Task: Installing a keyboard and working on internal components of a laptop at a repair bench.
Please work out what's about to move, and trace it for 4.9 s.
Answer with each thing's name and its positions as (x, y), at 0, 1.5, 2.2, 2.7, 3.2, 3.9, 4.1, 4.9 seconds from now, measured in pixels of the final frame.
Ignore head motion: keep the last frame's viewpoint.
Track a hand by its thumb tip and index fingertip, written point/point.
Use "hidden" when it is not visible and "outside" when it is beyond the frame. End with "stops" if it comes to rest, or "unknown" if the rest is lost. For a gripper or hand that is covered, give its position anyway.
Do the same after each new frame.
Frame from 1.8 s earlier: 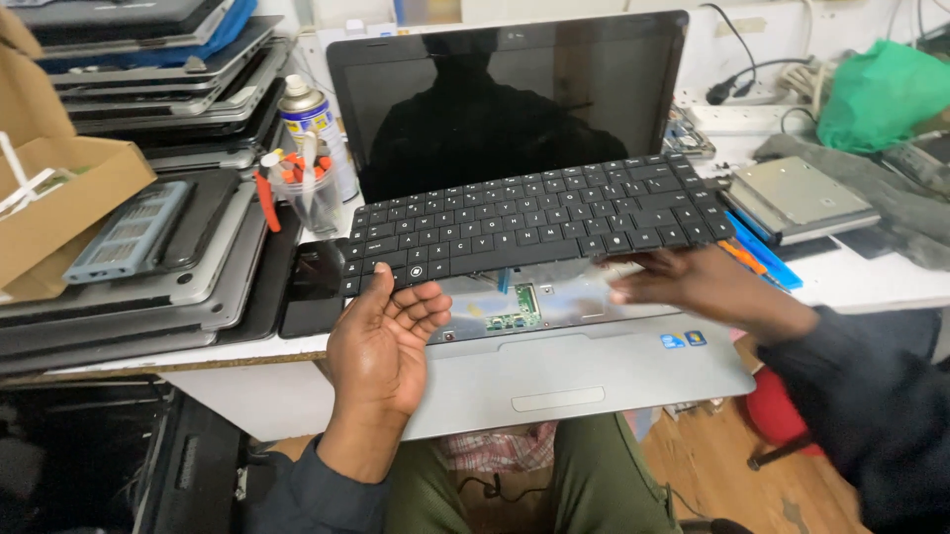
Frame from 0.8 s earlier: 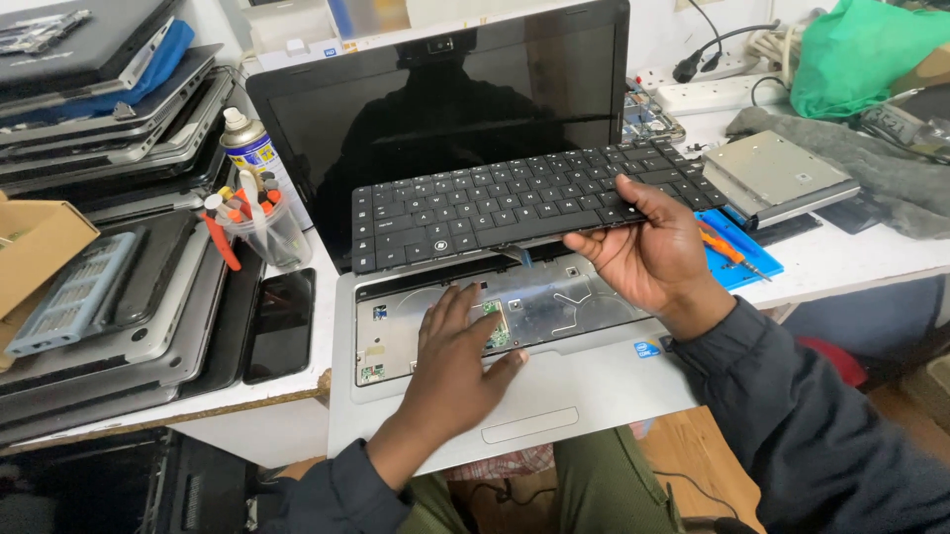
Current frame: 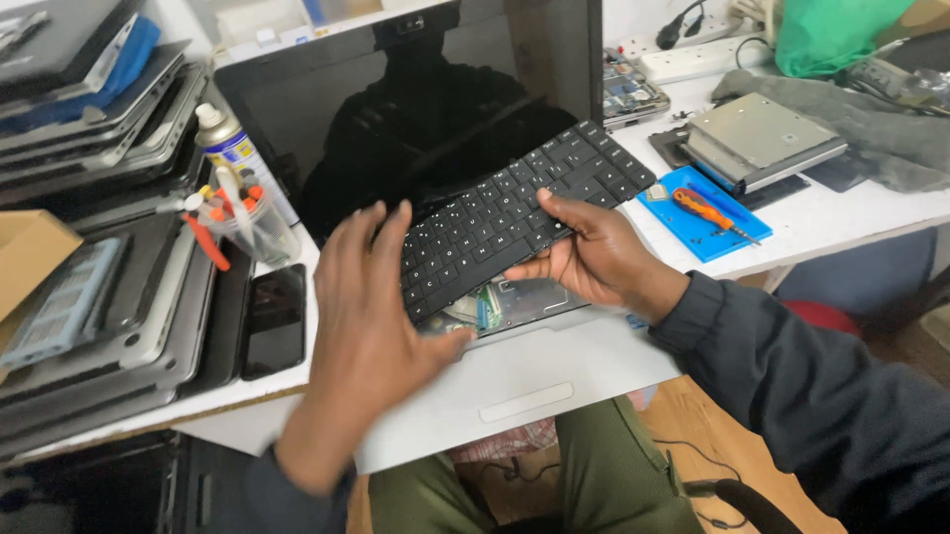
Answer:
black laptop keyboard: (502, 223) (495, 230) (493, 232) (486, 233) stops
left hand: (474, 328)/(403, 210) (459, 304)/(472, 303) (473, 292)/(470, 294) (467, 293)/(469, 299) (468, 289)/(471, 297) (467, 300)/(471, 305) (475, 305)/(478, 301) (487, 308)/(486, 299)
right hand: (545, 197)/(511, 216) (571, 168)/(530, 201) (558, 224)/(541, 235) (548, 234)/(541, 236) (545, 236)/(539, 235) (546, 241)/(536, 241) stops

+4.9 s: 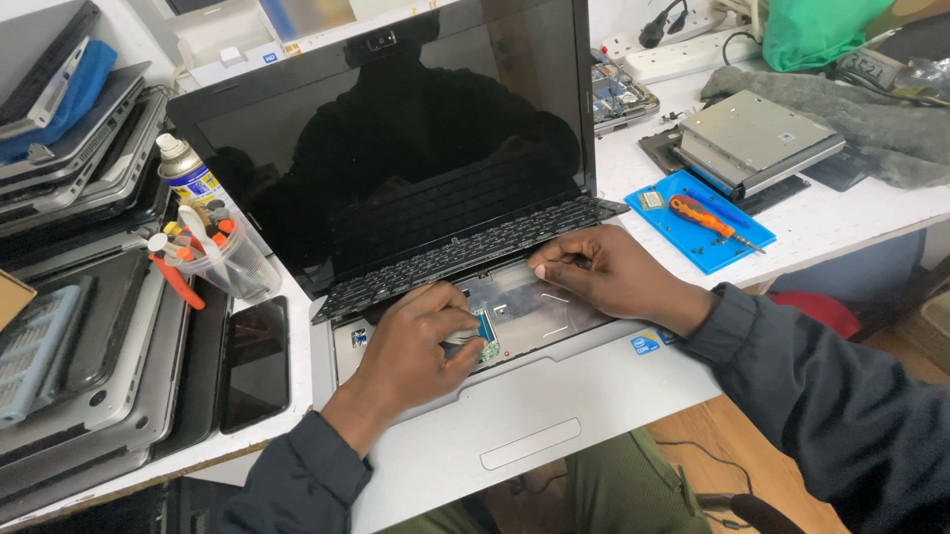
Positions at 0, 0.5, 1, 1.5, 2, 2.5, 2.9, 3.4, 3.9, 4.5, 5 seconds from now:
black laptop keyboard: (469, 254) (469, 255) (470, 256) (470, 255) (473, 261) (473, 261) (473, 261) (473, 261) (473, 261) (474, 277) (485, 309)
left hand: (480, 341)/(478, 331) (479, 340)/(483, 327) (477, 339)/(484, 324) (478, 347)/(479, 306) (478, 344)/(478, 311) (477, 347)/(477, 315) (478, 350)/(476, 315) (460, 390)/(462, 335) (385, 366)/(397, 371) (333, 328)/(306, 298) (339, 388)/(298, 305)
right hand: (539, 267)/(527, 268) (538, 268)/(527, 268) (538, 268)/(527, 268) (539, 269)/(527, 271) (534, 290)/(518, 282) (517, 335)/(494, 329) (509, 343)/(487, 339) (516, 342)/(484, 331) (546, 354)/(514, 328) (607, 243)/(602, 210) (617, 282)/(589, 204)

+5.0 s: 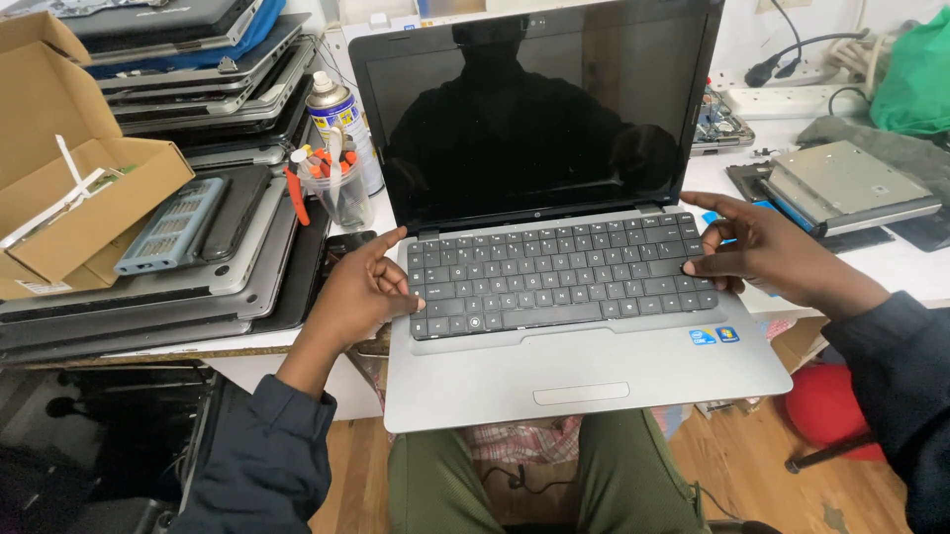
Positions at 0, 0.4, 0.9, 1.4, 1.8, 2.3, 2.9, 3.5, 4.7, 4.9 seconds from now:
silver and black laptop: (558, 273) (558, 273) (558, 273) (558, 273) (558, 273) (558, 273) (558, 273) (554, 272) (599, 294) (588, 271)
left hand: (425, 304)/(404, 230) (427, 316)/(416, 243) (416, 318)/(418, 258) (424, 320)/(426, 262) (450, 306)/(429, 265) (547, 326)/(537, 260) (502, 327)/(488, 259) (415, 365)/(445, 304) (386, 363)/(380, 331) (389, 329)/(384, 260)
right hand: (692, 270)/(678, 199) (690, 280)/(666, 223) (693, 283)/(672, 223) (688, 292)/(664, 232) (686, 291)/(660, 241) (589, 321)/(567, 252) (672, 289)/(643, 249) (721, 328)/(680, 289) (828, 326)/(818, 289) (810, 285)/(804, 249)

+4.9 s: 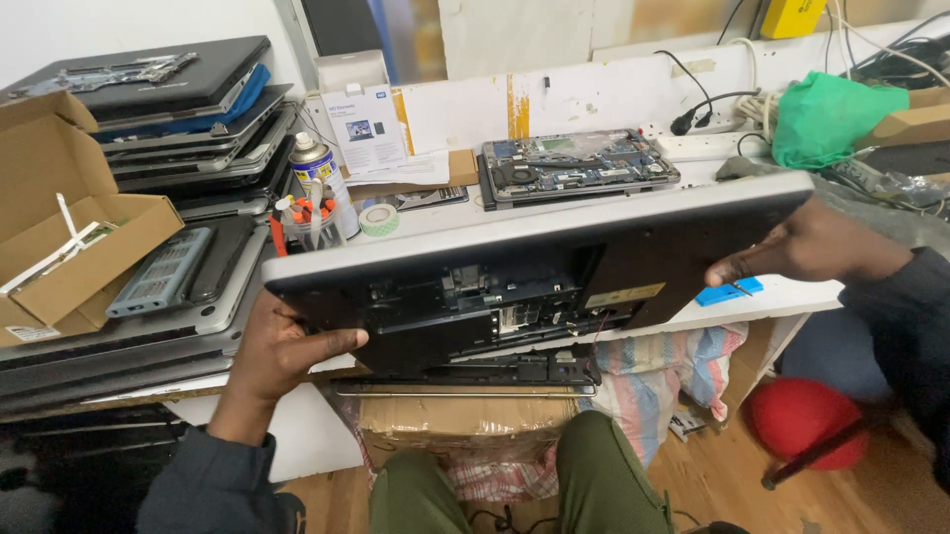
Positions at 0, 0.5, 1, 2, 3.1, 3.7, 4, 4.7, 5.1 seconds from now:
silver and black laptop: (534, 282) (528, 264) (497, 236) (506, 268) (513, 279) (513, 288) stops
left hand: (366, 336)/(361, 279) (355, 314)/(368, 272) (370, 249)/(390, 263) (392, 267)/(386, 285) (403, 277)/(374, 297) (403, 286)/(374, 306) (405, 297)/(374, 319) (393, 345)/(374, 340) (406, 361)/(375, 351)
right hand: (712, 284)/(706, 256) (707, 234)/(670, 203) (643, 168)/(623, 188) (588, 213)/(597, 224) (589, 235)/(610, 243) (594, 244)/(614, 251) (591, 246)/(613, 252) (583, 437)/(574, 421) (563, 340)/(553, 366)

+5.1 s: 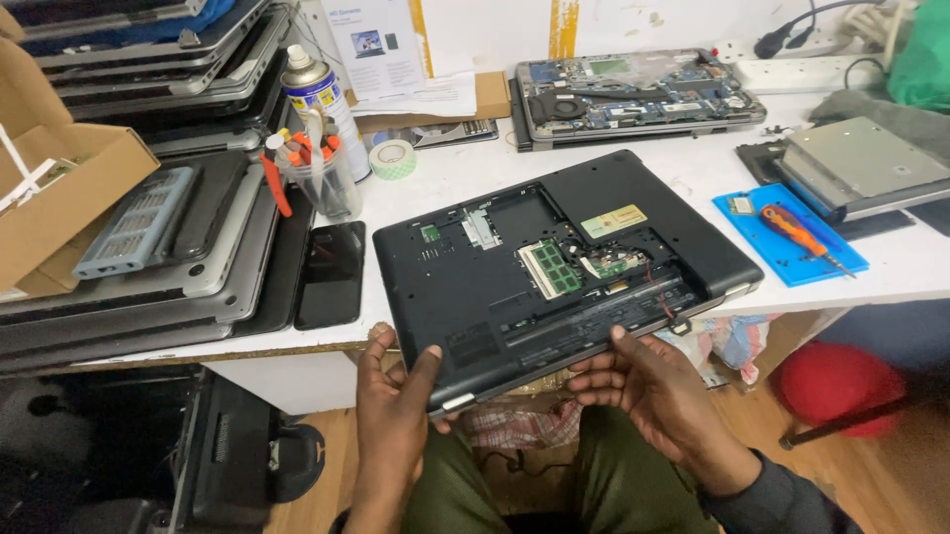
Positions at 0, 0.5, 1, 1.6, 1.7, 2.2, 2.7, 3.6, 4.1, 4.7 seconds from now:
silver and black laptop: (557, 270) (550, 278) (541, 290) (534, 265) (539, 270) (551, 248) (546, 261) stops
coin battery with red and black wires: (680, 326) (680, 326) (680, 326) (680, 326) (680, 326) (680, 326) (641, 259) (598, 182) (615, 208) (577, 213)
left hand: (429, 351)/(392, 330) (455, 379)/(405, 356) (426, 405)/(374, 349) (466, 340)/(472, 300) (461, 328)/(468, 290) (451, 341)/(481, 277) (563, 345)/(571, 273) (594, 202)/(593, 199) (579, 193)/(581, 194) (570, 214)/(578, 213)
right hand: (621, 332)/(605, 361) (627, 323)/(618, 357) (719, 318)/(718, 324) (662, 240)/(648, 207) (662, 248)/(657, 207) (665, 244)/(662, 216) (672, 301)/(634, 298) (601, 212)/(594, 209) (622, 234)/(619, 226) (633, 229)/(616, 228)

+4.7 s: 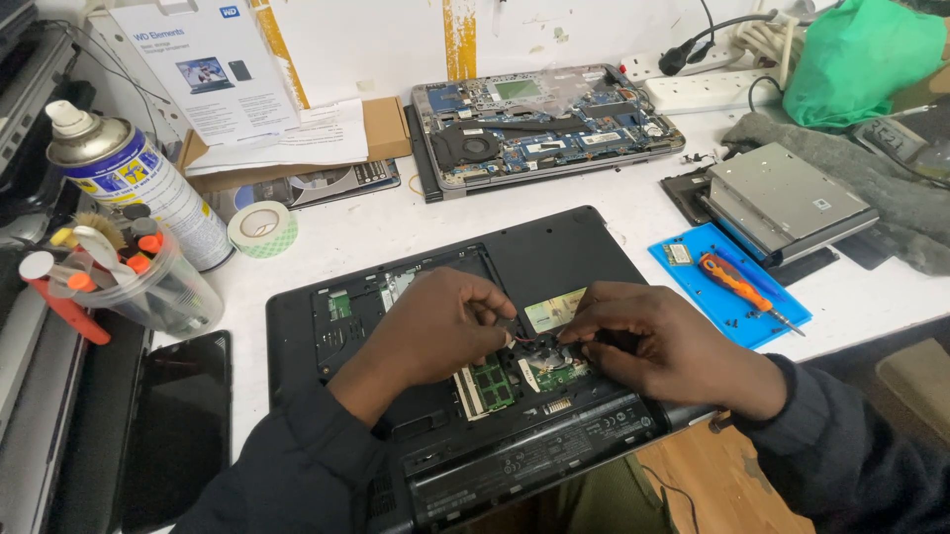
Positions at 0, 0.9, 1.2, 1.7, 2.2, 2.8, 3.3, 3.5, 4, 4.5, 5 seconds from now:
orange-handled screwdriver: (742, 289) (742, 289) (745, 293) (786, 239) (760, 219) (761, 226) (775, 228) (762, 235) (790, 226) (833, 229) (719, 261)
small wireless card: (678, 254) (678, 254) (678, 254) (678, 254) (678, 254) (678, 254) (690, 260) (691, 257) (688, 259) (683, 229) (435, 361)
left hand: (502, 329)/(511, 319) (510, 345)/(513, 333) (516, 348)/(515, 326) (522, 327)/(519, 309) (571, 264)/(571, 238) (676, 235)/(680, 227) (701, 248)/(702, 233) (704, 252)/(704, 239) (697, 259)/(703, 248) (690, 228)/(692, 218) (439, 369)/(438, 346)
right hand: (585, 348)/(564, 346) (737, 233)/(720, 235) (707, 258)/(709, 252) (779, 218)/(776, 207) (774, 212)/(779, 174) (781, 213)/(781, 177) (800, 217)/(805, 178) (782, 223)/(785, 187) (819, 218)/(823, 177) (878, 217)/(886, 180) (764, 250)/(756, 220)

